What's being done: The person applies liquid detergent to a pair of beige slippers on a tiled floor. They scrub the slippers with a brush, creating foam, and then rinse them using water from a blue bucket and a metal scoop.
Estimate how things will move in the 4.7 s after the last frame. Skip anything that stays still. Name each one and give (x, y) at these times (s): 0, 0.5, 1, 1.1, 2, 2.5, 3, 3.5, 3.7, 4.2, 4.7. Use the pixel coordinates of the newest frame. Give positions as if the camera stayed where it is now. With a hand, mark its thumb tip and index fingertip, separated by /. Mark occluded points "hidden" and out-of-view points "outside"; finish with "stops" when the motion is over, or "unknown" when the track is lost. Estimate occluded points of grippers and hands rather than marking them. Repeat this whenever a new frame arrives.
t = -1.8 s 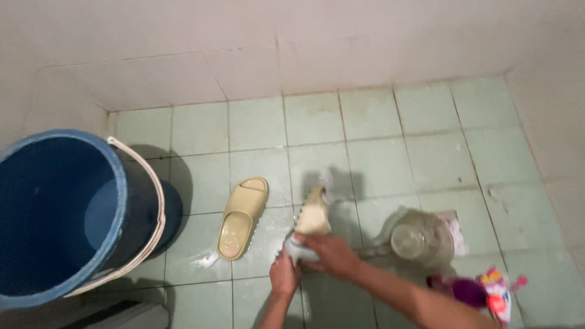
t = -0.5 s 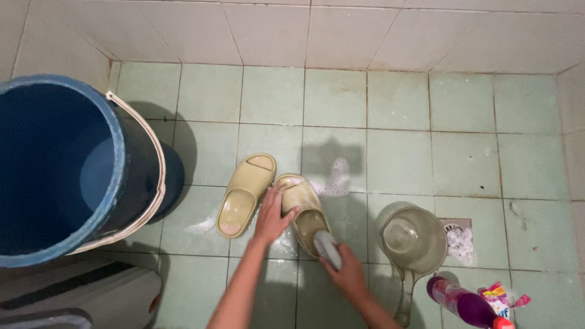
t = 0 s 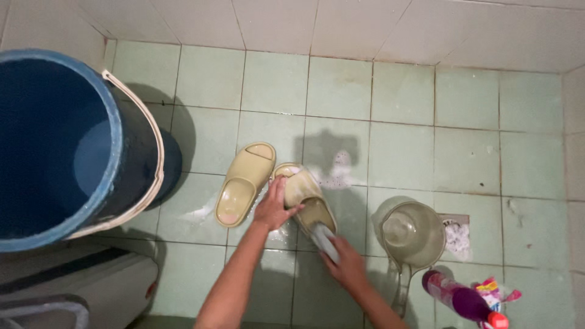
beige slipper: (306, 201) (300, 201) (302, 201) (307, 198) (306, 216) (302, 211) (301, 211) (301, 213) (301, 214) (303, 213) (306, 228)
gray scrub brush: (325, 242) (326, 227) (327, 233) (331, 242) (329, 191) (325, 179) (329, 187) (326, 178) (336, 208) (335, 266) (345, 224)
left hand: (303, 206)/(282, 175) (299, 213)/(283, 178) (303, 212)/(284, 176) (306, 210)/(284, 176) (293, 219)/(302, 181) (287, 210)/(294, 185) (287, 208)/(295, 186) (291, 211)/(297, 185) (290, 211)/(297, 184) (295, 240)/(278, 203) (304, 264)/(287, 226)
right hand: (321, 251)/(328, 235) (325, 245)/(328, 225) (320, 239)/(331, 229) (326, 246)/(336, 240) (324, 201)/(337, 184) (320, 192)/(328, 169) (326, 196)/(325, 175) (321, 193)/(326, 177) (327, 211)/(331, 212) (334, 265)/(332, 252) (335, 250)/(344, 220)

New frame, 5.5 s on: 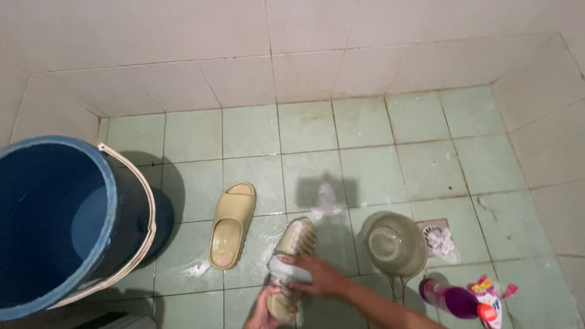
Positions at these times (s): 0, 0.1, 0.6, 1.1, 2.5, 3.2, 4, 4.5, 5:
beige slipper: (292, 260) (286, 270) (273, 251) (276, 247) (287, 254) (288, 256) (291, 252) stops
gray scrub brush: (290, 271) (294, 238) (311, 241) (300, 218) (322, 260) (321, 234) (333, 274) (335, 275) (345, 286)
left hand: (276, 285)/(295, 283) (267, 285)/(295, 281) (260, 252)/(241, 247) (276, 241)/(253, 244) (279, 245)/(255, 242) (278, 246)/(253, 243) (279, 241)/(255, 240) stops
right hand: (294, 280)/(292, 255) (293, 252)/(292, 228) (309, 253)/(313, 225) (296, 228)/(303, 206) (316, 268)/(325, 248) (315, 244)/(327, 225) (324, 281)/(335, 259) (326, 285)/(339, 266) (341, 284)/(346, 270)

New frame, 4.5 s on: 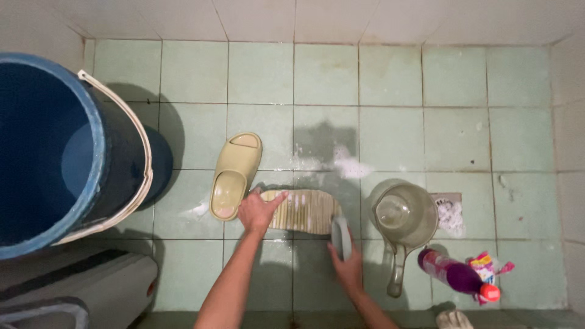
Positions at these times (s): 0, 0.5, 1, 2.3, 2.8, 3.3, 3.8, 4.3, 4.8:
beige slipper: (298, 211) (299, 210) (298, 212) (308, 216) (311, 217) (314, 215) (317, 221) (315, 221) (319, 226)
gray scrub brush: (341, 238) (348, 247) (308, 229) (311, 203) (308, 220) (314, 215) (309, 232) (294, 230) (297, 250)
left hand: (287, 196)/(260, 193) (285, 195)/(261, 196) (285, 197)/(261, 197) (290, 200)/(271, 204) (291, 200)/(274, 208) (294, 197)/(277, 205) (280, 197)/(277, 203) (276, 195)/(278, 205) (270, 194)/(277, 205)
right hand: (331, 247)/(346, 228) (345, 246)/(351, 232) (307, 241)/(314, 215) (305, 214)/(318, 190) (299, 228)/(313, 219) (305, 223)/(319, 210) (302, 241)/(312, 218) (288, 241)/(298, 214) (289, 265)/(295, 237)

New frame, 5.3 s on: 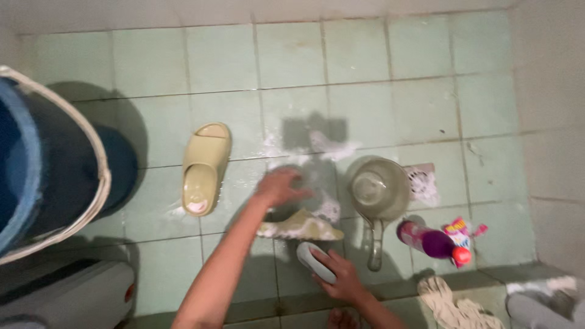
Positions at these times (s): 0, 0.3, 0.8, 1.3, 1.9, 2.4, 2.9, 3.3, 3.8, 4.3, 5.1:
beige slipper: (300, 228) (302, 229) (300, 196) (312, 215) (271, 198) (270, 195) (270, 198) (274, 196) (275, 195) (275, 197) (330, 117)
gray scrub brush: (316, 262) (367, 261) (350, 221) (344, 209) (314, 185) (314, 184) (315, 193) (327, 183) (326, 215) (311, 224) (306, 226)
left hand: (309, 196)/(296, 180) (336, 248)/(343, 222) (311, 214)/(296, 175) (306, 213)/(301, 192) (268, 180)/(274, 173) (262, 187)/(274, 172) (269, 184)/(278, 176) (271, 183)/(278, 175) (267, 189)/(272, 174) (296, 200)/(289, 193) (218, 173)/(205, 171)
right hand: (317, 276)/(317, 249) (354, 270)/(376, 251) (341, 233)/(359, 218) (335, 215)/(353, 198) (309, 195)/(321, 172) (309, 197)/(319, 170) (319, 205)/(325, 182) (321, 191)/(331, 182) (318, 229)/(332, 215) (379, 233)/(392, 231) (313, 229)/(311, 221)

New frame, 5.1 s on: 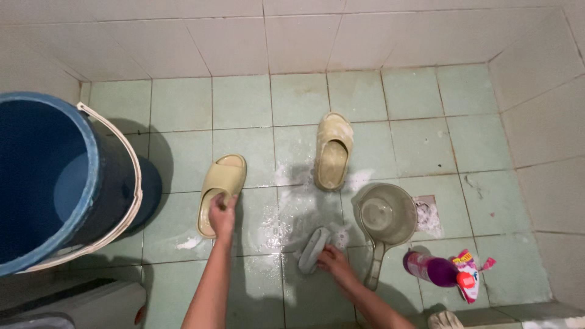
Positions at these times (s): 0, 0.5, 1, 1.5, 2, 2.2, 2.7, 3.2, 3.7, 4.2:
beige slipper: (222, 193) (287, 206) (270, 199) (265, 202) (270, 200) (269, 201) (268, 191) (263, 176) (264, 171) (265, 168)
gray scrub brush: (314, 249) (328, 247) (326, 207) (301, 198) (305, 211) (304, 182) (303, 180) (293, 150) (291, 144) (295, 155)
left hand: (234, 196)/(222, 194) (301, 227)/(292, 215) (285, 204)/(277, 197) (283, 201)/(275, 208) (284, 197)/(277, 202) (283, 199)/(274, 201) (284, 186)/(274, 187) (281, 167)/(271, 174) (280, 161)/(272, 170) (282, 157)/(273, 165)
right hand: (320, 251)/(318, 244) (330, 263)/(338, 241) (317, 211)/(328, 191) (299, 210)/(305, 191) (303, 216)/(307, 195) (300, 191)/(308, 171) (296, 183)/(307, 171) (290, 156)/(301, 143) (286, 151)/(294, 134) (288, 160)/(301, 143)

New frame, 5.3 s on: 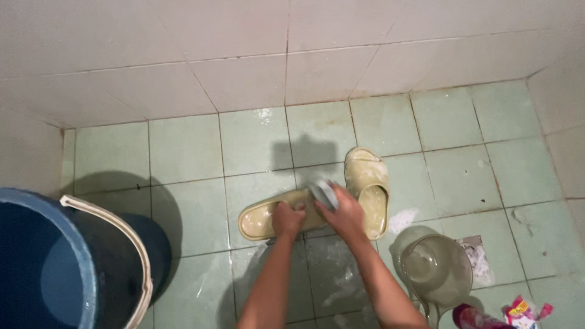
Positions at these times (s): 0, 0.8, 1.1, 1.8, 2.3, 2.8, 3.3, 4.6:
beige slipper: (283, 215) (288, 226) (288, 270) (298, 285) (293, 300) (291, 303) (299, 285) (298, 307)
gray scrub brush: (324, 194) (339, 272) (337, 292) (313, 289) (276, 292) (306, 270) (326, 318) (360, 314)
left hand: (304, 206)/(291, 212) (308, 228)/(293, 221) (305, 256)/(306, 266) (261, 277)/(300, 277) (251, 290)/(297, 282) (252, 287)/(303, 279) (263, 269)/(304, 276) outside/(285, 318)
right hand: (317, 204)/(327, 186) (332, 283)/(346, 259) (326, 306)/(339, 280) (309, 303)/(318, 272) (281, 305)/(283, 273) (298, 288)/(312, 258) (317, 325)/(334, 304) (350, 317)/(366, 297)

